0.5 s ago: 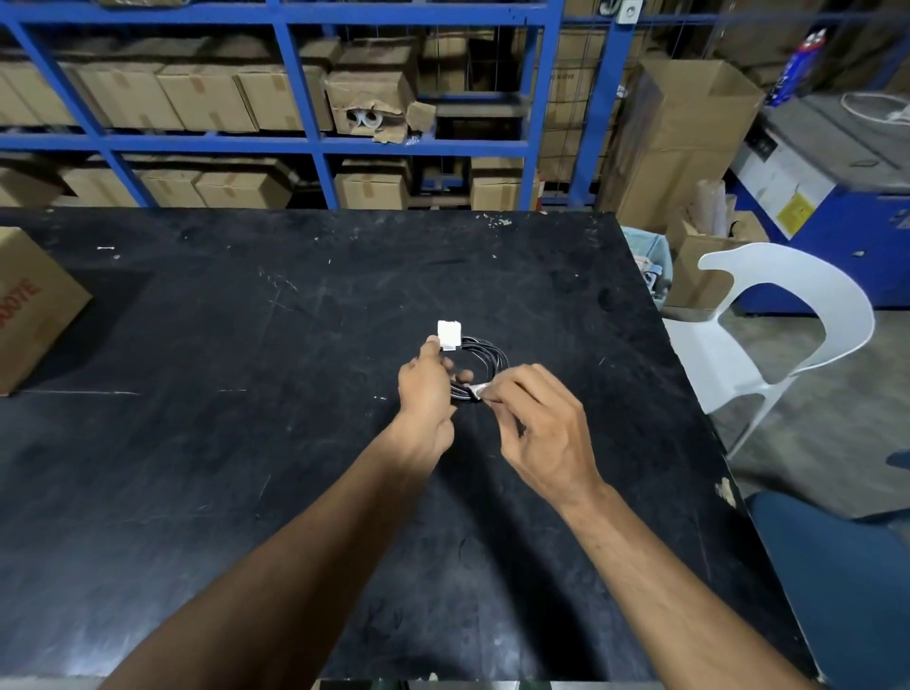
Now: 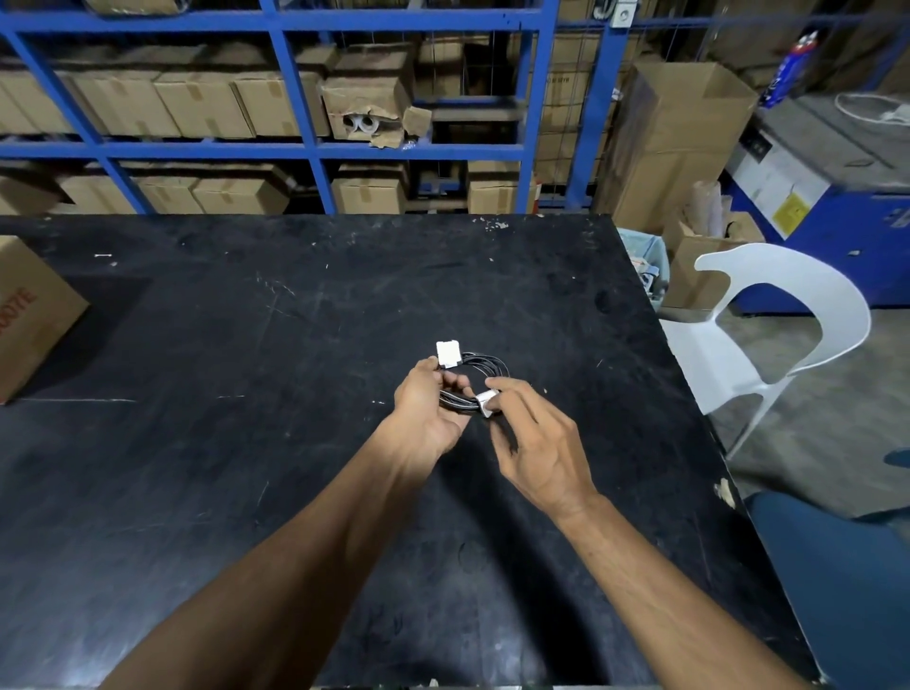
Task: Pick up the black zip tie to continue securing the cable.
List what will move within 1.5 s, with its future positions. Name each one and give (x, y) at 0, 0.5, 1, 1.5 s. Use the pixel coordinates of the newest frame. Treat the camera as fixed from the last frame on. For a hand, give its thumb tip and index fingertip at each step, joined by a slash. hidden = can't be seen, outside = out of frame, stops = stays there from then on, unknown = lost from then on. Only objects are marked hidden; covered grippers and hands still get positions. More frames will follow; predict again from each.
coiled black cable with white tags: (473, 381) (488, 382) (501, 426) (511, 442)
left hand: (438, 368)/(443, 368) (434, 356)/(454, 399) (484, 431)/(477, 423) (494, 441)/(486, 435)
right hand: (502, 417)/(493, 406) (515, 390)/(530, 383) (524, 433)/(532, 432) (529, 444)/(532, 443)

